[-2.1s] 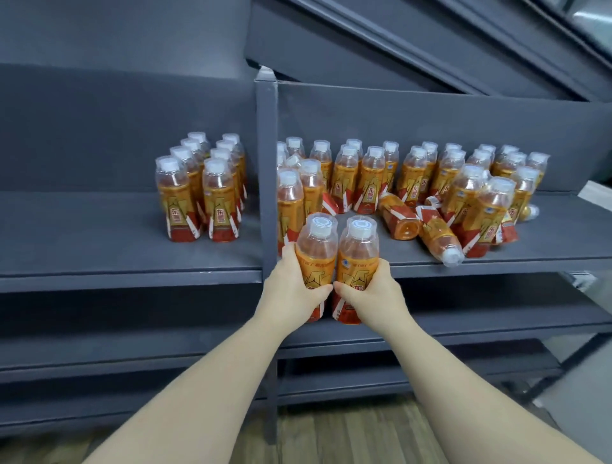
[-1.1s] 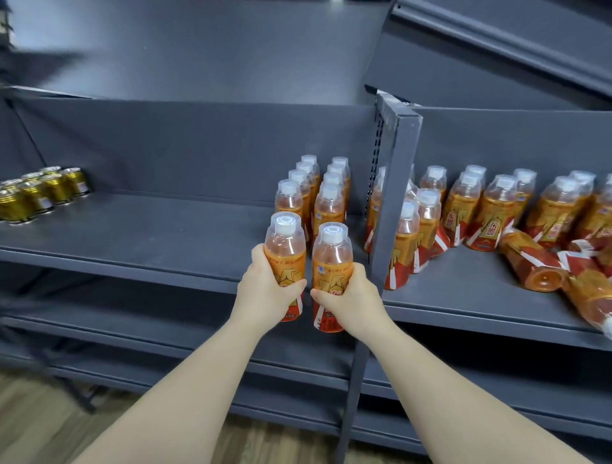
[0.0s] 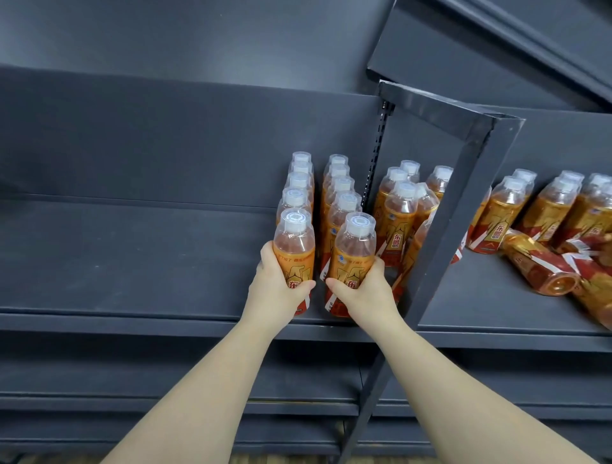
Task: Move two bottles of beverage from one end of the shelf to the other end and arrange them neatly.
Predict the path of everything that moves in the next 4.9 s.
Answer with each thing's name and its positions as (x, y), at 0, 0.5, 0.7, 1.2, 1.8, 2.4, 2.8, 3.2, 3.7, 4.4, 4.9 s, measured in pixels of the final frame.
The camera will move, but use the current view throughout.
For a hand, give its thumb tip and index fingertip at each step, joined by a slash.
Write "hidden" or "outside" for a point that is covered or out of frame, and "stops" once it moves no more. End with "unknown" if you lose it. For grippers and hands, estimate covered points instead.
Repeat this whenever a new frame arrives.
left hand: (314, 278)/(276, 239) (309, 287)/(277, 249) (309, 286)/(278, 246) (308, 283)/(277, 243) (308, 284)/(277, 243) (310, 289)/(268, 248) (299, 310)/(261, 269) (361, 345)/(316, 299) (542, 388)/(489, 321) (524, 320)/(494, 271) (513, 312)/(488, 267)
right hand: (329, 277)/(362, 252) (329, 282)/(361, 257) (328, 280)/(359, 256) (327, 280)/(357, 254) (328, 281)/(357, 254) (328, 291)/(359, 266) (326, 314)/(356, 282) (386, 354)/(397, 315) (552, 377)/(549, 348) (530, 307)/(540, 277) (486, 274)/(487, 246)

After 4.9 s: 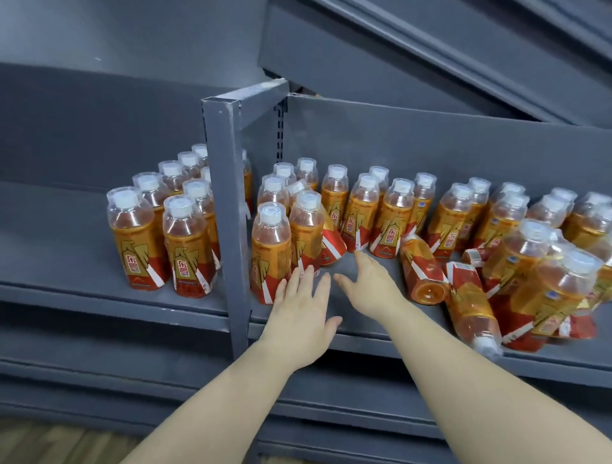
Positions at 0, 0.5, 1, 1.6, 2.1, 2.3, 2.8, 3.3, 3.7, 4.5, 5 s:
orange drink bottle with white cap: (271, 253) (271, 253) (268, 247) (268, 248) (272, 248) (280, 249) (312, 251) (315, 253) (319, 253) (323, 270) (292, 309)
orange drink bottle with white cap: (306, 232) (306, 232) (308, 235) (307, 234) (314, 238) (328, 242) (369, 250) (366, 250) (367, 248) (367, 286) (345, 354)
left hand: (339, 311)/(327, 264) (318, 301)/(293, 253) (300, 259)/(239, 247) (292, 265)/(250, 249) (295, 263)/(257, 251) (304, 262)/(262, 248) (339, 267)/(288, 244) (339, 272)/(294, 247) (343, 277)/(302, 255) (337, 296)/(299, 273) (310, 354)/(264, 323)
right hand: (336, 272)/(353, 246) (305, 259)/(319, 231) (306, 253)/(326, 221) (292, 252)/(321, 218) (297, 252)/(322, 228) (311, 253)/(332, 234) (358, 260)/(377, 232) (344, 260)/(379, 233) (343, 257)/(377, 239) (344, 295)/(380, 273) (316, 359)/(361, 328)

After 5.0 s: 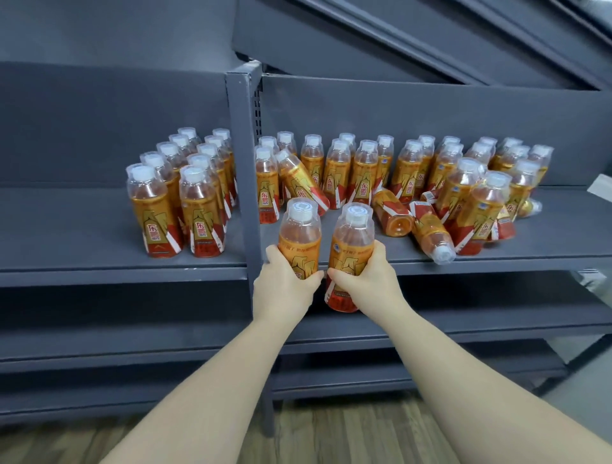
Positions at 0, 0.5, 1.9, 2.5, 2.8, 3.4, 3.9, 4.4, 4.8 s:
orange drink bottle with white cap: (299, 246) (198, 277) (15, 189) (66, 165) (77, 165) (89, 163) (103, 158) (109, 155) (110, 156)
orange drink bottle with white cap: (350, 255) (261, 283) (64, 186) (96, 164) (106, 162) (117, 160) (130, 155) (136, 154) (138, 155)
left hand: (323, 266)/(283, 252) (233, 296)/(187, 283) (56, 208)/(10, 200) (96, 184)/(68, 179) (104, 182)/(79, 179) (113, 182)/(88, 172) (123, 180)/(100, 167) (130, 178)/(105, 165) (130, 178)/(106, 166)
right hand: (328, 267)/(357, 242) (245, 295)/(279, 257) (67, 206)/(99, 180) (102, 183)/(129, 162) (113, 180)/(139, 160) (120, 180)/(150, 161) (134, 175)/(159, 160) (140, 175)/(163, 159) (141, 176)/(165, 160)

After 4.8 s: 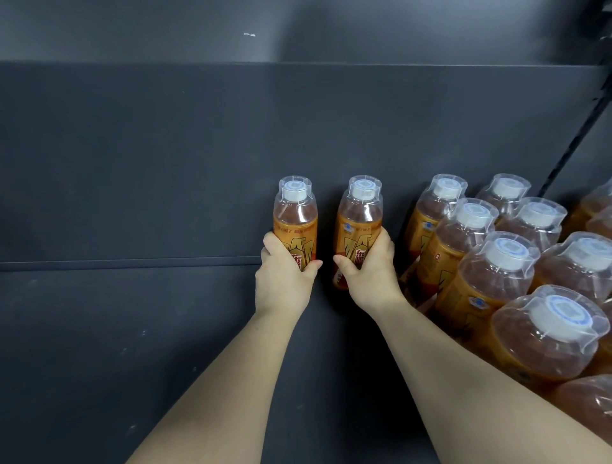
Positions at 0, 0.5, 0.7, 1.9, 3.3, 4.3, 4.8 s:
left hand: (319, 258)/(274, 236) (322, 258)/(276, 239) (322, 257)/(276, 239) (311, 355)/(275, 306) outside unknown
right hand: (338, 254)/(369, 223) (337, 255)/(366, 224) (337, 257)/(366, 226) (341, 358)/(351, 307) outside unknown

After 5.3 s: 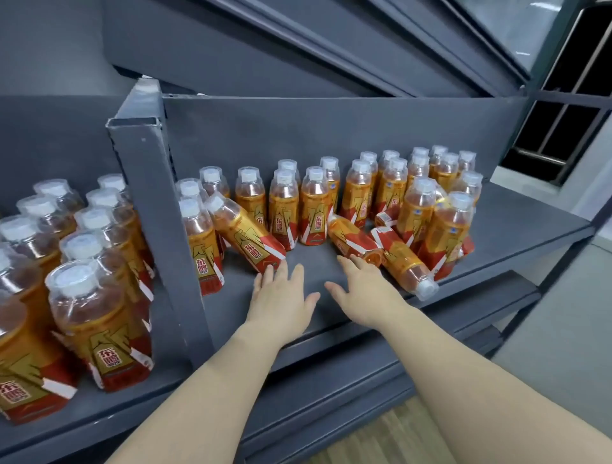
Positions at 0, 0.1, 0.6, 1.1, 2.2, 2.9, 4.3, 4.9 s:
orange drink bottle with white cap: (247, 234) (247, 234) (247, 234) (243, 231) (244, 227) (243, 224) (273, 253) (299, 325)
orange drink bottle with white cap: (284, 209) (284, 209) (284, 209) (284, 209) (284, 207) (279, 204) (319, 254) (360, 315)
left hand: (316, 288)/(297, 258) (313, 281)/(293, 252) (277, 258)/(252, 249) (268, 235)/(212, 237) (268, 238)/(224, 227) (266, 240)/(229, 223) (295, 270)/(251, 249) (334, 345)/(279, 324)
right hand: (327, 279)/(340, 251) (321, 271)/(333, 244) (304, 246)/(306, 222) (305, 242)/(307, 219) (278, 235)/(297, 212) (262, 214)/(292, 208) (302, 258)/(326, 247) (342, 327)/(365, 305)

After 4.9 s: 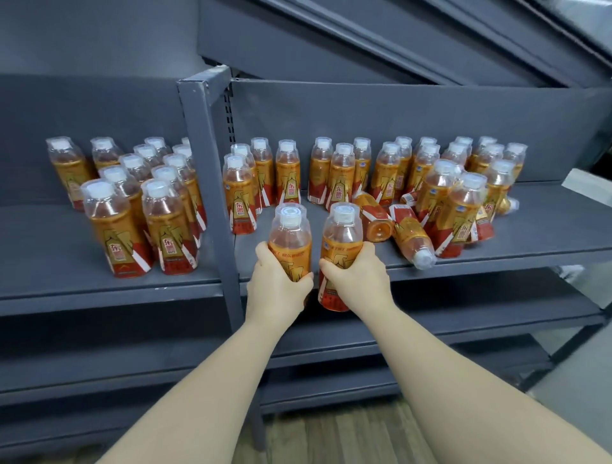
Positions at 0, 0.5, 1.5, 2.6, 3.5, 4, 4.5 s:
orange drink bottle with white cap: (290, 251) (221, 279) outside (19, 197) (62, 188) (69, 185) (70, 186)
orange drink bottle with white cap: (340, 255) (284, 282) outside (68, 194) (97, 185) (102, 184) (104, 185)
left hand: (312, 269)/(274, 244) (248, 298)/(203, 274) outside (39, 210)/(1, 195) (76, 208)/(47, 193) (84, 205)/(54, 193) (85, 206)/(55, 194)
right hand: (322, 258)/(349, 250) (264, 288)/(296, 271) outside/(18, 268) (53, 198)/(89, 188) (86, 201)/(119, 186) (92, 203)/(122, 186) (94, 204)/(122, 188)

